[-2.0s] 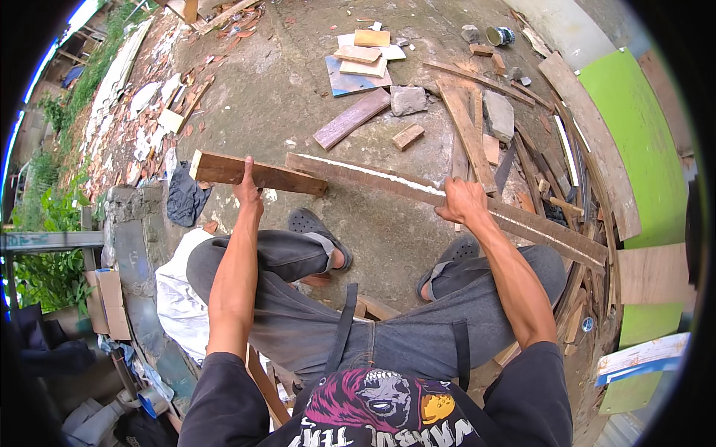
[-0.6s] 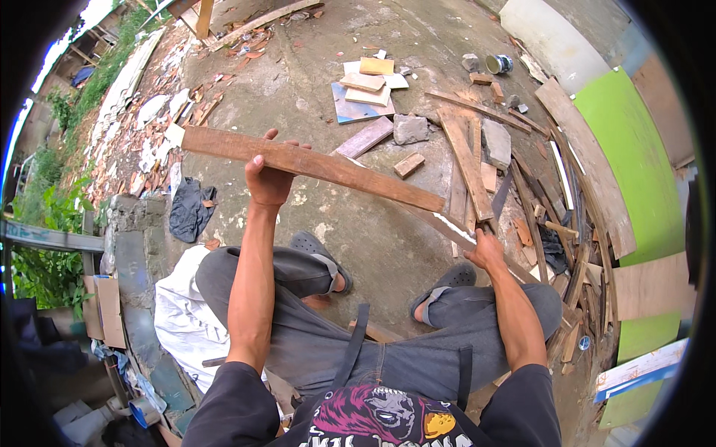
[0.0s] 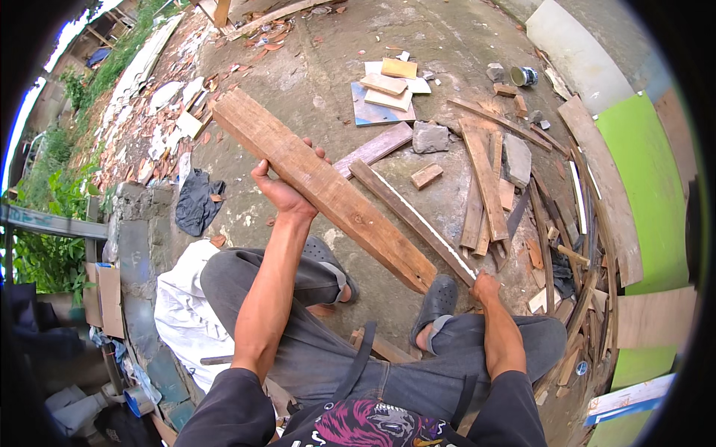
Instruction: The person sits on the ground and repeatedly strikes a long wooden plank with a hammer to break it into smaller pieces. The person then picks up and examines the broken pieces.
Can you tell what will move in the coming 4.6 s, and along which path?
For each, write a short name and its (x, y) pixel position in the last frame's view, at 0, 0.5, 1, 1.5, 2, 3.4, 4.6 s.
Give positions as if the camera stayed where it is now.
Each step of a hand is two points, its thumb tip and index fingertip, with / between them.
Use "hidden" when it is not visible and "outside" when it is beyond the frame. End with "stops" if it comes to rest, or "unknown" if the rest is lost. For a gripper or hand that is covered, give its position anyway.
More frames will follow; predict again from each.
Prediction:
thick brown wooden beam: (324, 188) (334, 182) (344, 181) (362, 219) (397, 243) (376, 256) (371, 261)
left hand: (262, 162)/(297, 139) (275, 150)/(315, 130) (306, 166)/(354, 157) (356, 190)/(349, 194) (421, 266)/(389, 234) (358, 244)/(367, 240) (360, 282)/(346, 263)
right hand: (471, 291)/(483, 276) (433, 207)/(441, 200) (383, 286)/(405, 246) (378, 277)/(400, 235) (401, 267)/(400, 244) (388, 278)/(395, 246) (381, 272)/(384, 245)

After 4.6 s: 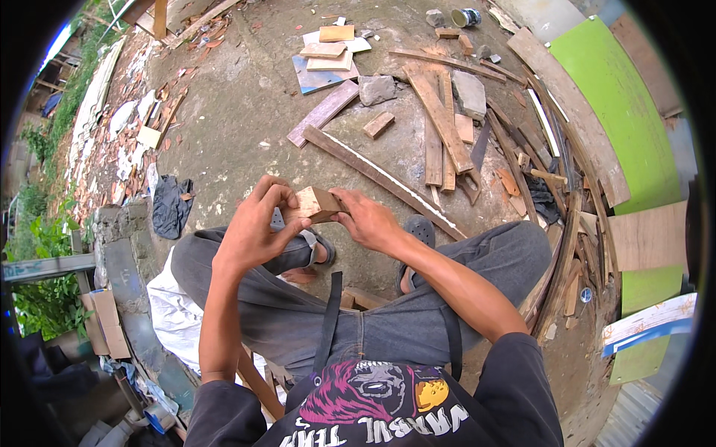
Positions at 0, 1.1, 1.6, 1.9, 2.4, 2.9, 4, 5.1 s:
thick brown wooden beam: (320, 205) (318, 208) (318, 202) (311, 202) (314, 168) (303, 160) (290, 151) (281, 157)
light brown wooden plank: (440, 118) (440, 118) (440, 118) (440, 118) (440, 118) (440, 118) (439, 112) (354, 125)
left hand: (307, 222)/(289, 206) (308, 222)/(293, 204) (311, 217)/(292, 202) (316, 219)/(294, 184) (297, 147)/(279, 134) (268, 122)/(248, 122) (277, 118)/(257, 122) (266, 136)/(248, 136)
right hand: (337, 217)/(335, 190) (336, 220)/(336, 192) (337, 215)/(335, 188) (337, 213)/(336, 187) (410, 210)/(422, 201) (418, 195)/(432, 182) (465, 161)/(478, 147) (397, 170)/(407, 149)

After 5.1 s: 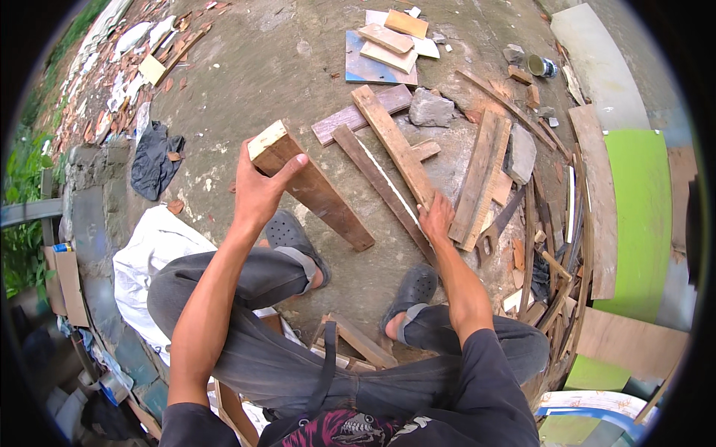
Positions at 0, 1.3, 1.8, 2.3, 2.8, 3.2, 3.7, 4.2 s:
thick brown wooden beam: (315, 190) (293, 155) (285, 158) (292, 169) (293, 171) (297, 167) (301, 169) (287, 169)
long dark plank with white stripe: (401, 208) (447, 180) (452, 172) (452, 188) (460, 208) (452, 207) (451, 219) (455, 201)
light brown wooden plank: (397, 148) (397, 171) stops
left hand: (306, 158)/(275, 139) (317, 160)/(281, 129) (304, 130)/(268, 106) (308, 134)/(269, 111) (304, 139)/(264, 114) (299, 138)/(260, 113) (289, 137)/(263, 110) (295, 132)/(262, 105)
right hand: (421, 207)/(439, 189) (449, 229)/(467, 190) (474, 251)/(492, 189) (486, 273)/(506, 207) (488, 281)/(507, 215) (494, 292)/(515, 222) (481, 291)/(499, 224) (498, 294)/(516, 228)

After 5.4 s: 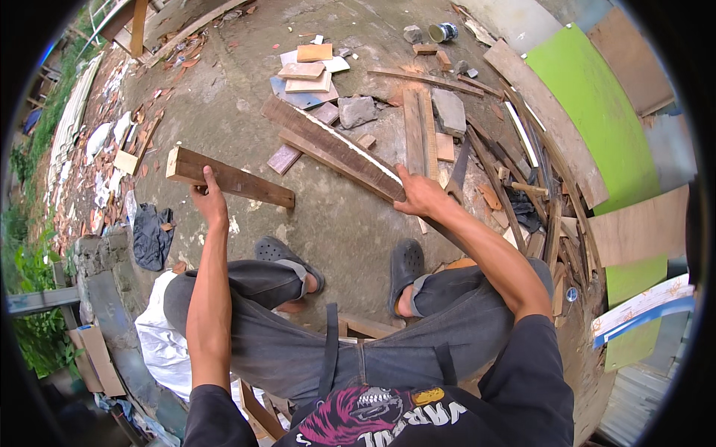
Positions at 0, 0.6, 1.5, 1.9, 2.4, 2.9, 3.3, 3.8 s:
thick brown wooden beam: (233, 180) (250, 172) (242, 175) (237, 169) (204, 167) (211, 179) stops
long dark plank with white stripe: (386, 184) (365, 193) (380, 212) (378, 205) (361, 213) (373, 215) (379, 221) (380, 222)
left hand: (209, 167)/(205, 174) (237, 164)/(232, 162) (265, 188)/(251, 182) (261, 184)/(248, 182) (228, 179)/(217, 177) (231, 186)/(218, 182) (228, 187)/(217, 180) (224, 187)/(215, 180)
right hand: (400, 205)/(402, 165) (373, 214)/(370, 179) (430, 255)/(435, 233) (430, 246)/(431, 224) (403, 236)/(400, 212) (397, 226)/(396, 212) (436, 237)/(440, 220) (434, 246)/(438, 225)

